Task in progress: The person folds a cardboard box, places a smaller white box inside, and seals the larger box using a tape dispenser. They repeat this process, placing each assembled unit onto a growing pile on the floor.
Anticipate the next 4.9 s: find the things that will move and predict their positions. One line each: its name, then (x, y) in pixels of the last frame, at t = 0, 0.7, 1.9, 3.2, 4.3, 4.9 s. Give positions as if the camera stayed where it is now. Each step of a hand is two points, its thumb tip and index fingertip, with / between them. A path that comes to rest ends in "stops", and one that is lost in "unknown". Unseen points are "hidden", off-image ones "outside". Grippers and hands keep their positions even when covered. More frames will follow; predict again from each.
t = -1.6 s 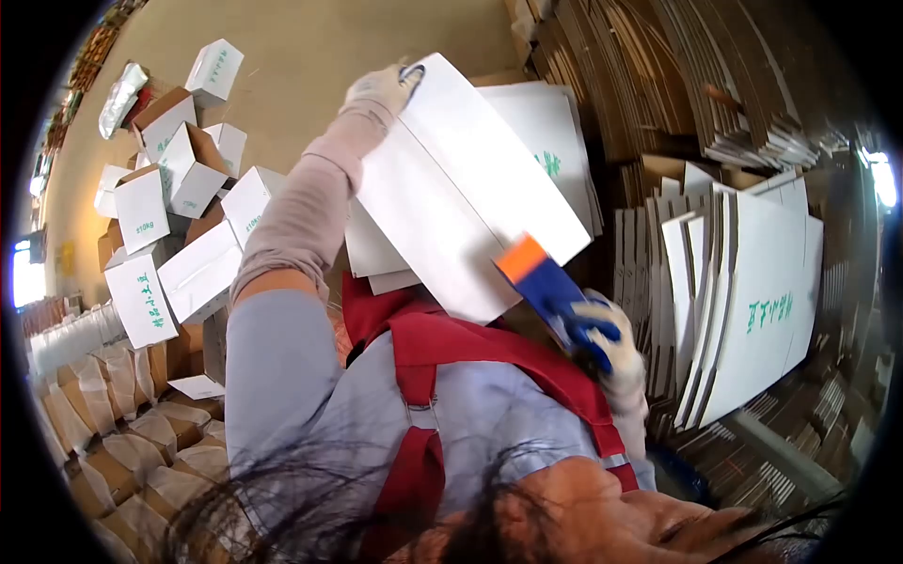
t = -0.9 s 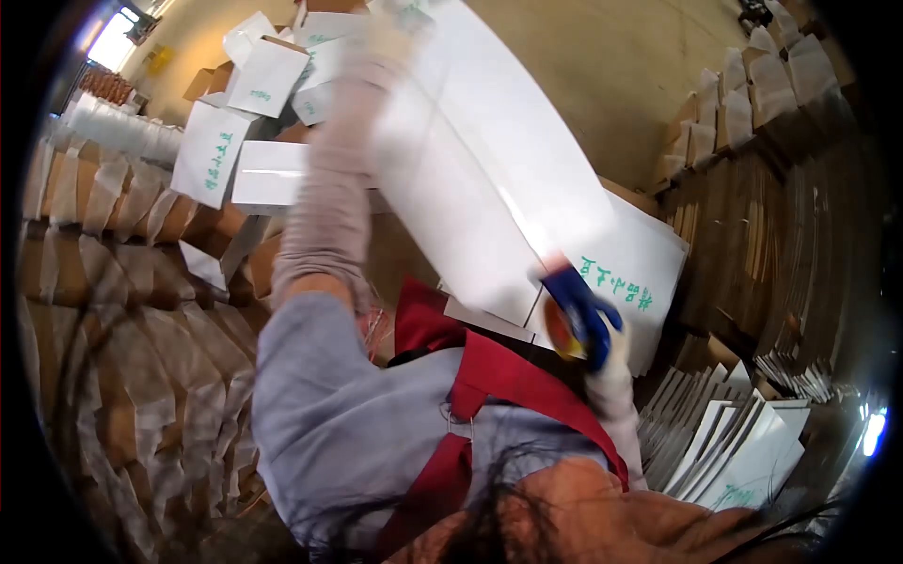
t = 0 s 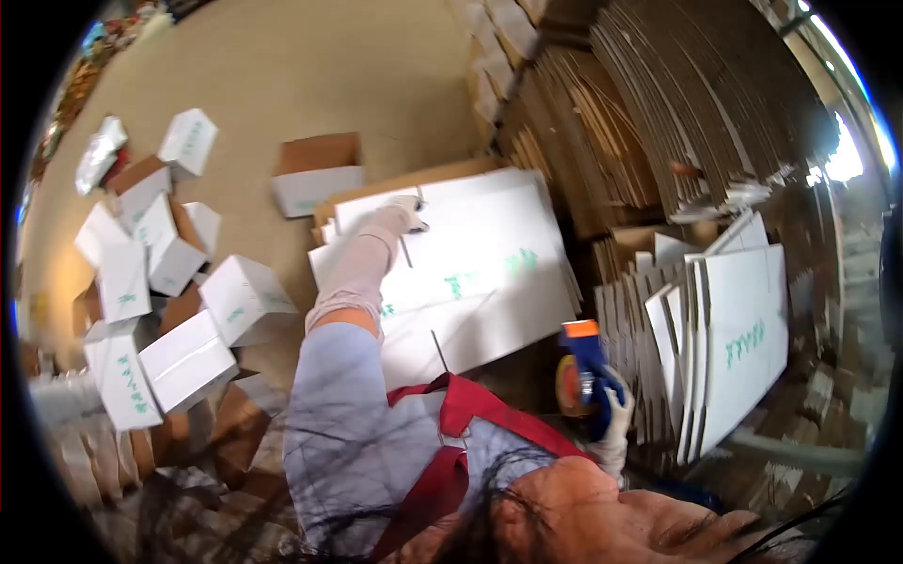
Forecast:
blue and orange tape dispenser: (583, 369) (483, 196) (588, 243) (516, 260) (460, 252) (566, 397)
white cardboard box: (459, 275) (440, 287) (459, 282) (452, 283) (445, 278) (467, 286)
left hand: (423, 232)/(416, 209) (442, 303)/(443, 297) (551, 386)/(535, 358) (451, 165)/(430, 151) (390, 167)/(382, 168) (448, 162)/(423, 158)
right hand: (602, 383)/(597, 366) (476, 228)/(490, 211) (569, 281)/(574, 266) (530, 310)/(522, 285) (492, 282)/(476, 256) (590, 429)/(581, 413)

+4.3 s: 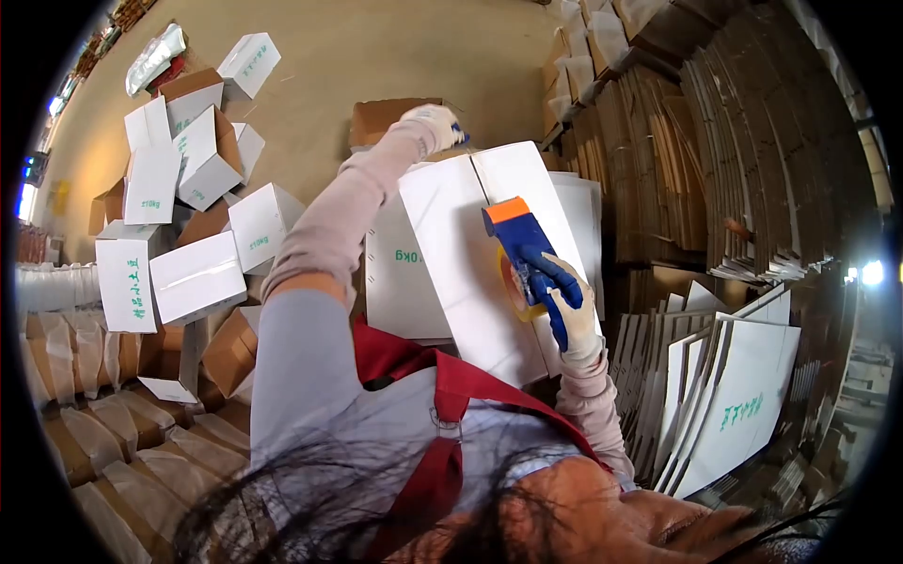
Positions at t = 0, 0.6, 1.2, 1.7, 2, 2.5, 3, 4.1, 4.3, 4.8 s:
blue and orange tape dispenser: (519, 248) (570, 413) (519, 360) (448, 309) (536, 374) (723, 401) (552, 196) (644, 259) (648, 263) (583, 279)
white cardboard box: (487, 265) (505, 278) (379, 249) (120, 284) stops
white cardboard box: (578, 226) (578, 226) (578, 226) (578, 226) (488, 257) (548, 324) (495, 294) (513, 259) (514, 254) (475, 246)
left hand: (463, 140)/(453, 138) (522, 153)/(497, 141) (302, 138)/(282, 136) (349, 150)/(334, 126) (480, 219)/(487, 184) (491, 271)/(508, 238) (484, 309)/(506, 297) (522, 318)/(491, 293) (535, 230)/(539, 194) (457, 136)/(452, 105)
right hand: (543, 287)/(533, 256) (583, 450)/(579, 432) (511, 349)/(497, 332) (466, 325)/(457, 311) (541, 393)/(540, 378) (723, 435)/(727, 410) (513, 227)/(533, 217) (610, 288)/(617, 276) (614, 288)/(622, 276) (539, 324)/(541, 304)

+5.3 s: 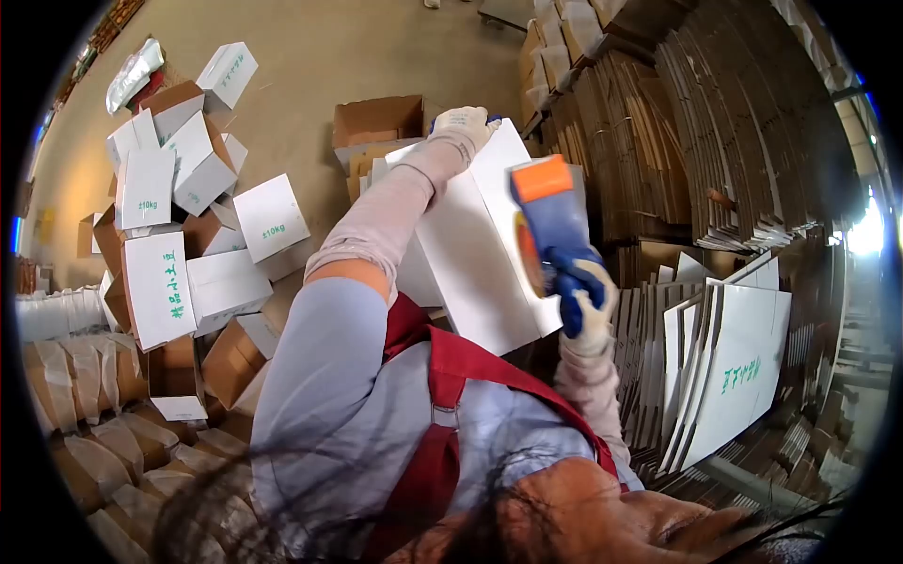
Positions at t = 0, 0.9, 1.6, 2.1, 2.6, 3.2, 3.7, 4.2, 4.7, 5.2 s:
blue and orange tape dispenser: (550, 223) (502, 228) (502, 228) (500, 227) stops
white cardboard box: (480, 247) (488, 226) stops
left hand: (499, 126)/(479, 117) (479, 179)/(487, 188) (483, 179)/(486, 190) (480, 181)/(483, 187) (475, 181)/(482, 187) (476, 179)/(482, 185) (472, 185)/(485, 185) (481, 191)/(493, 194) (478, 176)/(483, 185) (489, 189)/(502, 192)
right hand: (559, 287)/(554, 263) (525, 287)/(512, 260) (521, 284)/(510, 257) stops

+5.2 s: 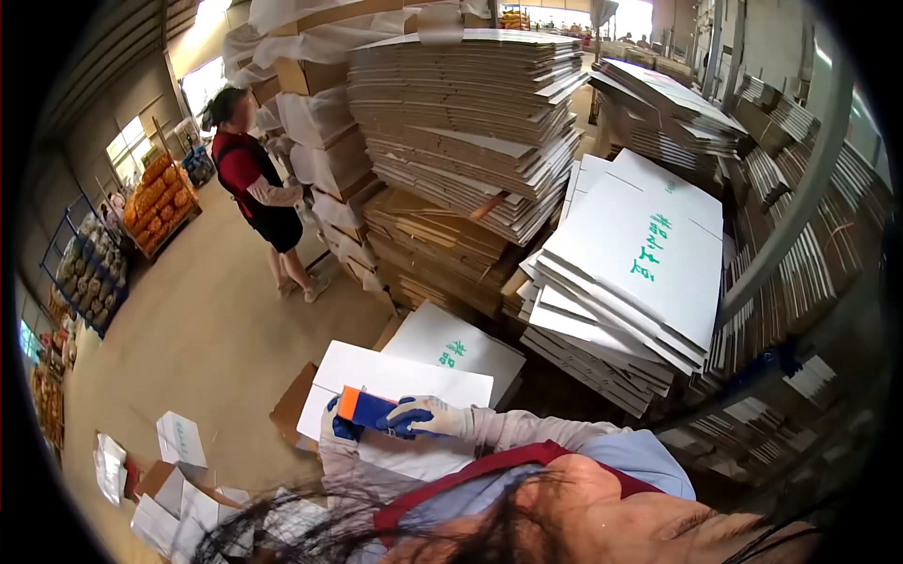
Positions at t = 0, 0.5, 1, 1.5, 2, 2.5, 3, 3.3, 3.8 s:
left hand: (353, 395)/(363, 388) (348, 401)/(355, 397) (342, 399)/(353, 400) (343, 397)/(353, 398) (345, 399)/(354, 397) (344, 397)/(356, 397) (341, 396)/(350, 395) (341, 395)/(351, 395) (341, 393)/(343, 394)

